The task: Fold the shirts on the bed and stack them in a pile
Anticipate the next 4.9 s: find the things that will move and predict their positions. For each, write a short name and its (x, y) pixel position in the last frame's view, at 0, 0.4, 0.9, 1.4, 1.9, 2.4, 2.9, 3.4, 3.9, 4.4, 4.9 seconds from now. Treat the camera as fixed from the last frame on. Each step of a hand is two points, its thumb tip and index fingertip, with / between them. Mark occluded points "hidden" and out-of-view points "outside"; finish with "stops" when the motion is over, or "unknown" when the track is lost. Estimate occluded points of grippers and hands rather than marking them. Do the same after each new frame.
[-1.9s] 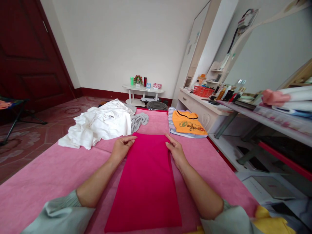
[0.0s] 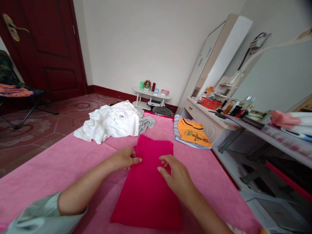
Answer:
magenta buttoned shirt: (150, 177) (152, 181) (149, 177) (169, 160) (170, 172) (173, 172) (171, 164) (190, 138) (202, 123) (190, 132) (191, 133)
left hand: (143, 161)/(135, 164) (136, 190)/(134, 190) (139, 178)/(133, 185) (198, 193)/(193, 182) (152, 166)/(145, 171) (166, 181)/(168, 169) (181, 183)/(180, 192) (139, 146)/(140, 148) stops
right hand: (162, 167)/(161, 159) (137, 149)/(142, 146) (147, 134)/(147, 136) (183, 144)/(186, 146) (182, 162)/(189, 165) (172, 159)/(177, 160) (172, 164)/(171, 162) unknown

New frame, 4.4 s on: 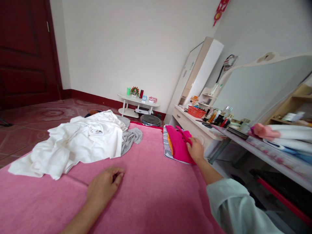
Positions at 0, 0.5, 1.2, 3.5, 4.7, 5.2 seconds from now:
magenta buttoned shirt: (180, 144) (181, 144) (183, 145) (197, 159) stops
white T-shirt with blue print: (74, 146) (74, 146) (74, 146) hidden (152, 177) (151, 176)
grey garment: (131, 138) (131, 138) (131, 138) (131, 138) (85, 161) (57, 161)
left hand: (121, 173)/(124, 173) (121, 174)/(125, 174) (121, 174)/(124, 174) (108, 163)/(110, 153) (59, 164)/(66, 172) (49, 155)/(60, 149)
right hand: (188, 143)/(188, 139) (184, 138)/(184, 134) (175, 141)/(178, 136) unknown

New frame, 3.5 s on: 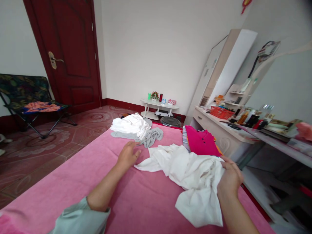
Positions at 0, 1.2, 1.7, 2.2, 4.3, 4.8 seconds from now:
white T-shirt with blue print: hidden (172, 167) (172, 166) (172, 168) (162, 186) (152, 186)
grey garment: (149, 136) (127, 146) (113, 144) (111, 135) (118, 142) (118, 142)
left hand: (140, 150)/(141, 143) (113, 146)/(116, 152) (108, 141)/(111, 138) (113, 148)/(114, 148) (112, 144)/(114, 144) (97, 143)/(92, 138)

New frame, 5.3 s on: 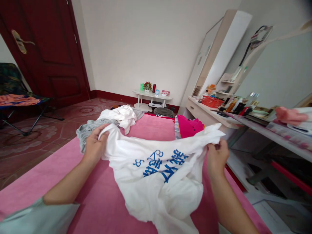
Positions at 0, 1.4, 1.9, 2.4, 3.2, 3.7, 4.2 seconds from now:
white T-shirt with blue print: (158, 170) (163, 168) (152, 170) (153, 175) (158, 176) (158, 175) (160, 177)
left hand: (108, 132)/(109, 125) (135, 143)/(137, 145) (111, 134)/(108, 132) (141, 154)/(141, 152) (138, 156)/(140, 155) (132, 150)/(138, 143) (147, 170)/(153, 155)
right hand: (210, 141)/(213, 136) (212, 132)/(210, 128) (171, 147)/(178, 129) (156, 176)/(157, 145) (183, 151)/(181, 149) (215, 139)/(214, 140) unknown

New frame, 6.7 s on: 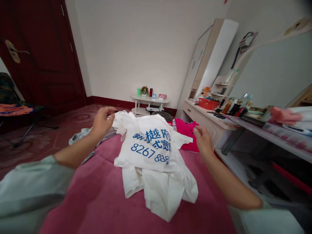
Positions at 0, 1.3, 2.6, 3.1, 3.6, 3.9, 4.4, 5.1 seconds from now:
white T-shirt with blue print: (154, 156) (145, 185) (150, 166) (149, 166) (148, 166) (148, 167) (150, 170) (147, 172)
left hand: (116, 114)/(116, 111) (99, 187)/(98, 192) (141, 158)/(140, 148) (141, 158)/(142, 148) (141, 157)/(143, 149) (141, 155)/(142, 151) (139, 134)/(139, 131) (123, 162)/(120, 164)
right hand: (193, 133)/(191, 131) (192, 187)/(189, 178) (185, 137)/(189, 131) (192, 126)/(194, 126) (173, 137)/(173, 135) (166, 145)/(165, 143) (167, 144)/(166, 143) (170, 139)/(173, 131)

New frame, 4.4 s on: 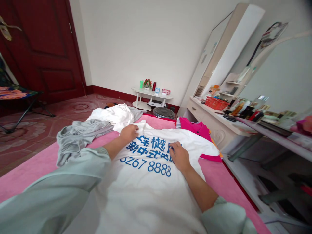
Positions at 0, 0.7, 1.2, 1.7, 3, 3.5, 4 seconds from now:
white T-shirt with blue print: (149, 177) (146, 182) (146, 183) (147, 165) (139, 207) (141, 204) (142, 208)
left hand: (139, 133)/(139, 129) (118, 170)/(114, 171) (128, 155)/(123, 144) (133, 108)/(129, 100) unknown
right hand: (171, 148)/(170, 146) (175, 143)/(178, 134) (174, 149)/(176, 147) (176, 126)/(184, 116) outside outside outside/(193, 214)

